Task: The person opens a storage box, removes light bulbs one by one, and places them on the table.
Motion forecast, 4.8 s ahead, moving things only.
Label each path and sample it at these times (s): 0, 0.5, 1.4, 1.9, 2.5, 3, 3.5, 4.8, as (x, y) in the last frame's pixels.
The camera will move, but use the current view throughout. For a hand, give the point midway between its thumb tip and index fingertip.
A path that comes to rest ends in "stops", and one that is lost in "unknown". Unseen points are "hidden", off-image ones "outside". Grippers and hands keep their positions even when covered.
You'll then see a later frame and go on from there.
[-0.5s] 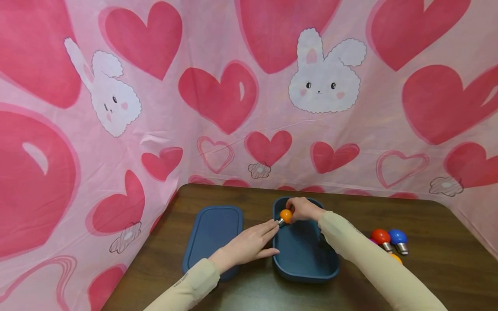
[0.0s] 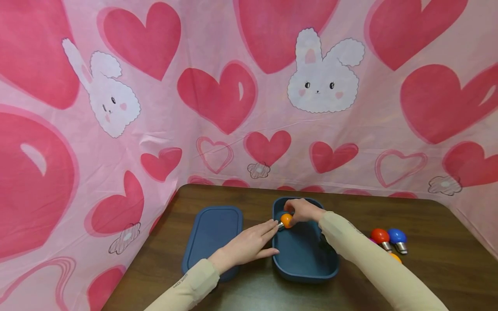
orange light bulb: (286, 221) (289, 222) (313, 217) (337, 218) (371, 228) (399, 242) (416, 257) (418, 266)
right hand: (287, 221) (289, 223) (314, 219) (338, 221) (374, 231) (405, 245) (423, 257) (425, 267)

